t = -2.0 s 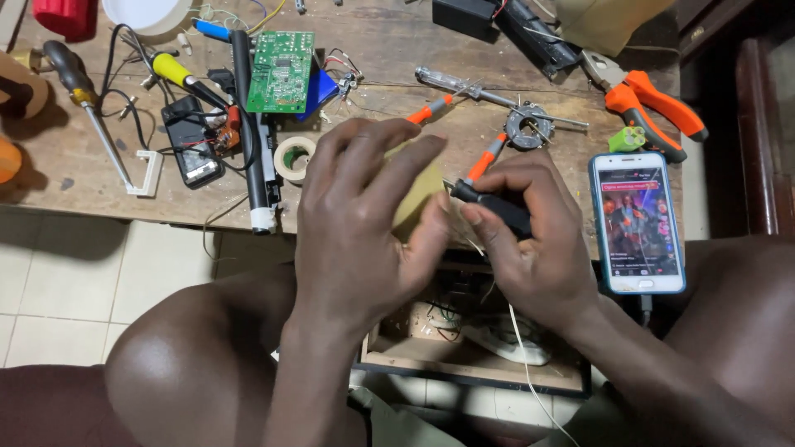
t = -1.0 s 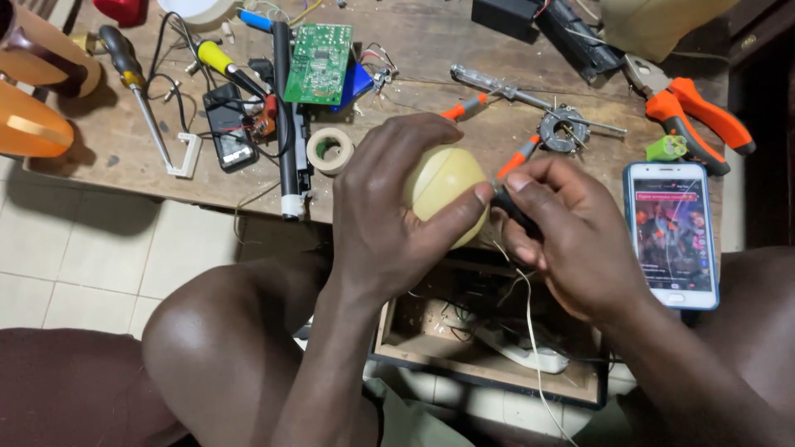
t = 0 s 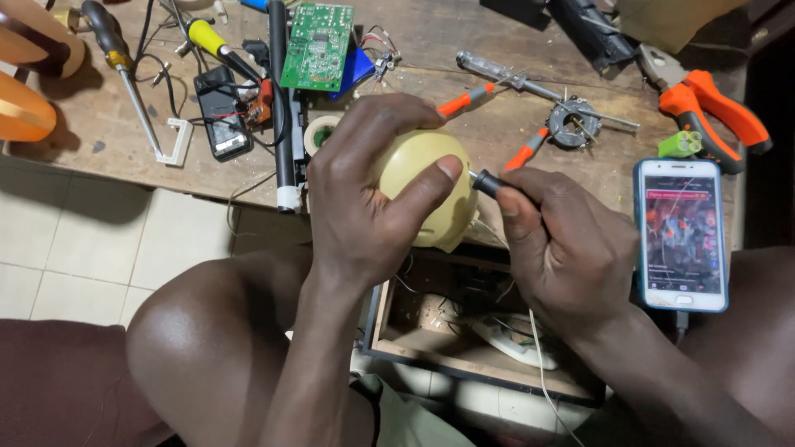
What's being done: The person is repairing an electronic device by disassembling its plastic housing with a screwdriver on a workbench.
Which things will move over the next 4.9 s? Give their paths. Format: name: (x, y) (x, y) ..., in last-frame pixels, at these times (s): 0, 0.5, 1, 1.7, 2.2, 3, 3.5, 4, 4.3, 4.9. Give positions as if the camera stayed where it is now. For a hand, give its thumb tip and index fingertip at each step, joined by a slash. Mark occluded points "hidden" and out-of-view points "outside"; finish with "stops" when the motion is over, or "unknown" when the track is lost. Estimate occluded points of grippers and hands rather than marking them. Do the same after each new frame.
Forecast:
pale yellow egg-shaped plastic device housing: (425, 186) (427, 193) (409, 187) (463, 209) (454, 210) (445, 210) (436, 206) (438, 201) stops
black-handled screwdriver: (497, 189) (499, 190) (534, 202) (584, 191) (592, 212) (521, 221) (529, 226) (522, 222) (531, 220) (530, 218)
left hand: (452, 156)/(438, 126) (448, 161)/(441, 130) (404, 155)/(405, 118) (399, 164)/(431, 128) (414, 164)/(437, 129) (469, 199)/(455, 146) (474, 196)/(449, 152) (467, 190)/(439, 145) (470, 190)/(446, 147) (473, 184)/(445, 144)
right hand: (510, 197)/(506, 180) (515, 191)/(509, 186) (530, 212)/(540, 185) (580, 200)/(594, 180) (573, 221)/(613, 190) (532, 243)/(534, 223) (519, 225)/(526, 200) (509, 230)/(524, 199) (516, 221)/(524, 195) (512, 219)/(521, 193)

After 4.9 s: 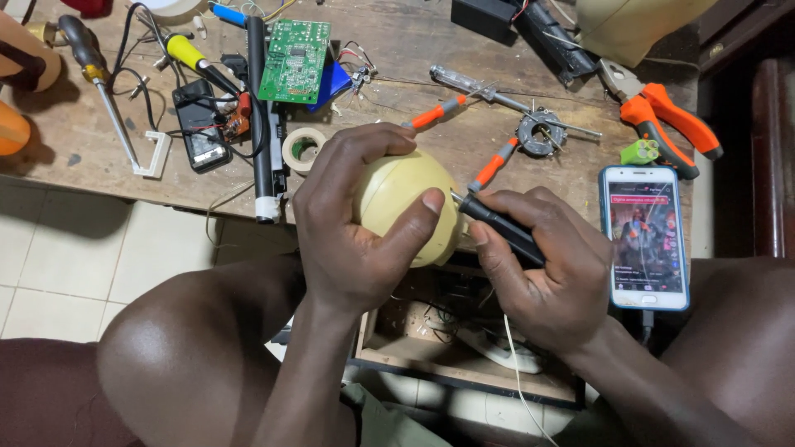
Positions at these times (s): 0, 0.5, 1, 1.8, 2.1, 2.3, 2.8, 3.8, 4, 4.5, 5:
pale yellow egg-shaped plastic device housing: (407, 206) (410, 207) (411, 206) (415, 206) (419, 208) stops
black-handled screwdriver: (494, 222) (497, 220) (503, 215) (504, 214) (509, 215) (508, 216) (501, 220) (508, 212) (509, 222) (508, 217) (504, 211)
left hand: (435, 190)/(409, 153) (439, 190)/(412, 152) (439, 187)/(416, 152) (443, 181)/(429, 148) (450, 183)/(432, 150) (450, 187)/(435, 153) (450, 186)/(435, 154) (460, 189)/(438, 156) (456, 182)/(434, 152) stops
right hand: (478, 224)/(486, 199) (479, 220)/(489, 195) (484, 220)/(481, 196) (481, 219)/(485, 200) (494, 214)/(486, 208) (491, 219)/(487, 207) (479, 225)/(484, 201) (503, 208)/(497, 204) (479, 212)/(491, 204) (482, 220)/(501, 180) (513, 199)/(507, 190)

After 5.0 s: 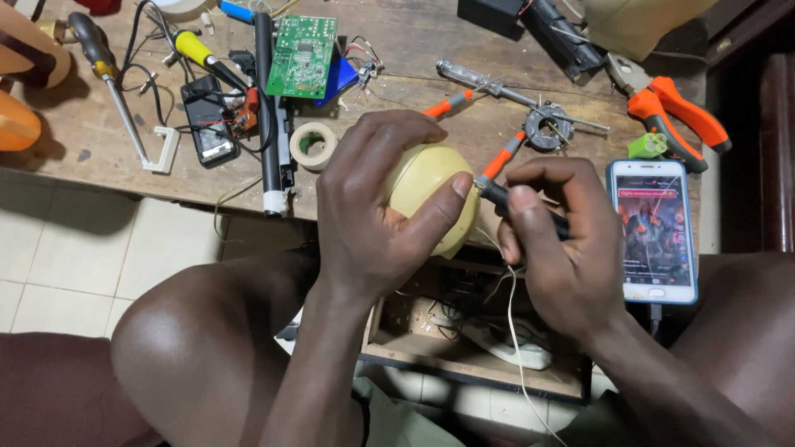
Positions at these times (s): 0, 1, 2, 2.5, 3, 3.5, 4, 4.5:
pale yellow egg-shaped plastic device housing: (431, 196) (432, 196) (415, 191) (433, 214) (423, 199) (442, 187) (441, 199) (446, 196)
black-handled screwdriver: (512, 202) (521, 204) (552, 193) (560, 170) (574, 172) (517, 205) (529, 193) (532, 188)
left hand: (465, 172)/(443, 141) (465, 173)/(440, 139) (429, 160)/(411, 128) (367, 174)/(394, 135) (404, 166)/(401, 132) (461, 168)/(434, 130) (422, 164)/(440, 137) (422, 163)/(435, 134)
right hand: (521, 190)/(514, 182) (489, 206)/(525, 179) (543, 183)/(565, 186) (569, 168)/(575, 160) (542, 182)/(535, 188) (431, 249)/(493, 196) (432, 264)/(505, 203) (439, 256)/(512, 200)

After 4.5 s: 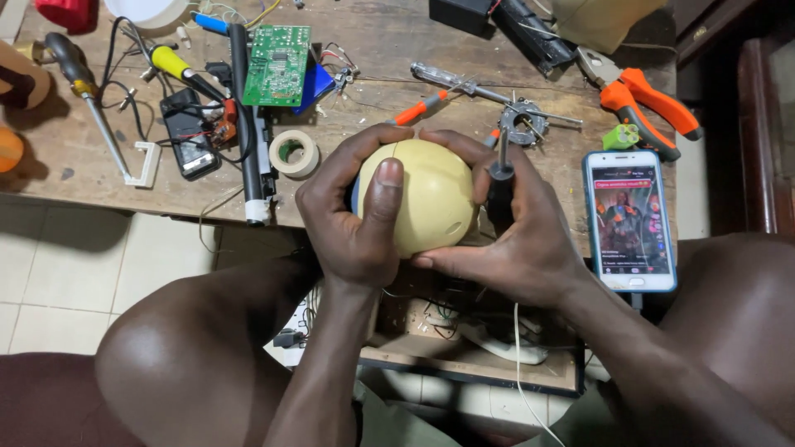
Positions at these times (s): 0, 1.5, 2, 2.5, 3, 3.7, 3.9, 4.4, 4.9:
pale yellow egg-shaped plastic device housing: (417, 197) (415, 157) (402, 168) (394, 175) stops
black-handled screwdriver: (501, 186) (503, 171) (542, 140) (563, 160) (491, 184) (478, 180) (474, 181) (475, 173) (474, 159)
left hand: (388, 167)/(404, 138) (460, 175)/(355, 92) (364, 171)/(353, 98) (344, 177)/(345, 110) (384, 196)/(351, 109) (398, 193)/(352, 112) (398, 191)/(360, 112) (404, 186)/(360, 114) (426, 194)/(358, 115)
right hand: (415, 257)/(482, 199) (423, 198)/(469, 177) (546, 164)/(528, 91) (536, 189)/(573, 148) (475, 197)/(499, 150) (467, 197)/(479, 144) (468, 195)/(472, 159) (481, 186)/(478, 165) (481, 159)/(485, 147)

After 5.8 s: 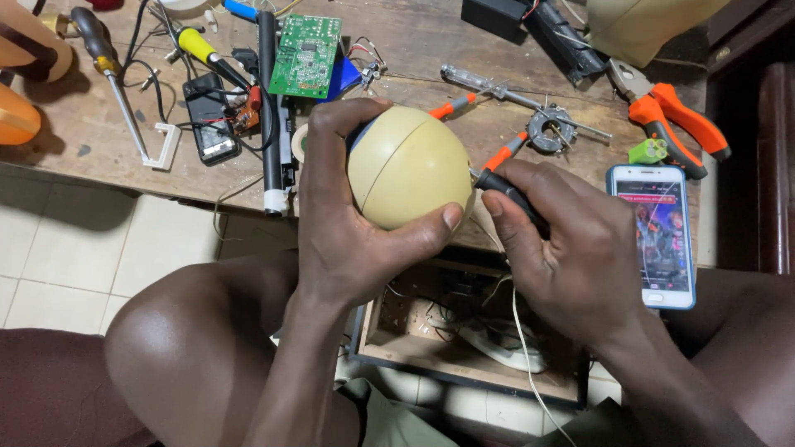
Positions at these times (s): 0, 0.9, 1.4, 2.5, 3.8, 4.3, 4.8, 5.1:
pale yellow egg-shaped plastic device housing: (411, 170) (427, 178) (430, 182) (437, 186) (405, 173) (417, 178) (405, 176) (402, 175)
black-handled screwdriver: (506, 192) (525, 192) (577, 195) (535, 220) (482, 189) (487, 191) (493, 196) (489, 191)
left hand: (452, 210)/(383, 116) (458, 196)/(397, 113) (400, 189)/(385, 104) (437, 209)/(402, 114) (434, 194)/(382, 111) (450, 208)/(401, 119) (438, 198)/(389, 116) (434, 198)/(383, 115)
right hand: (493, 198)/(497, 174) (498, 189)/(510, 167) (535, 194)/(592, 163) (501, 208)/(530, 187) (474, 195)/(480, 173) (502, 187)/(474, 213) (485, 205)/(491, 179) (481, 200)/(502, 191)

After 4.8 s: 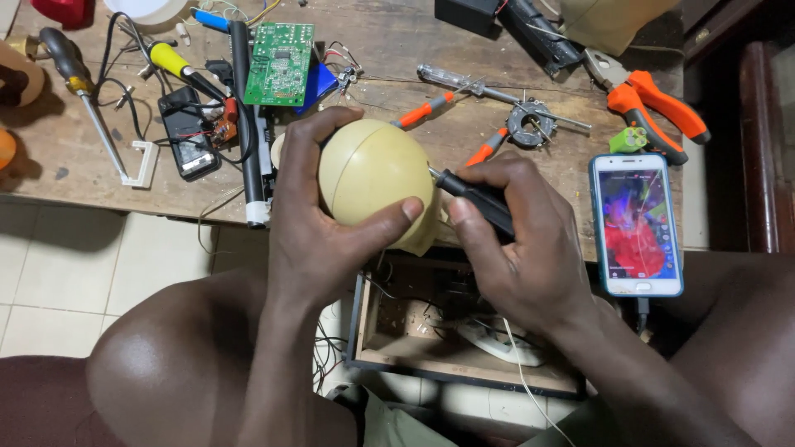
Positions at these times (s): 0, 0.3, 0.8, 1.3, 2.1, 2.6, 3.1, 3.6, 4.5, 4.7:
pale yellow egg-shaped plastic device housing: (378, 180) (375, 179) (382, 181) (385, 184) (386, 184) (383, 185) (388, 186) (387, 185) (391, 188) (393, 189)
black-handled screwdriver: (470, 195) (464, 190) (471, 187) (476, 183) (483, 191) (478, 188) (483, 181) (470, 176) (488, 182) (477, 180)
left hand: (413, 201)/(358, 121) (408, 201)/(352, 120) (412, 202)/(357, 125) (416, 205)/(357, 128) (421, 208)/(358, 131) (419, 207)/(354, 133) (422, 210)/(358, 134) (424, 208)/(359, 132) (425, 210)/(360, 133) (431, 212)/(365, 136)
right hand: (462, 205)/(467, 177) (457, 199)/(477, 189) (468, 198)/(485, 171) (471, 184)/(479, 174) (465, 193)/(489, 183) (457, 204)/(487, 161) (474, 176)/(493, 166) (478, 172)/(481, 174) (470, 179)/(490, 161) (480, 181)/(484, 175)

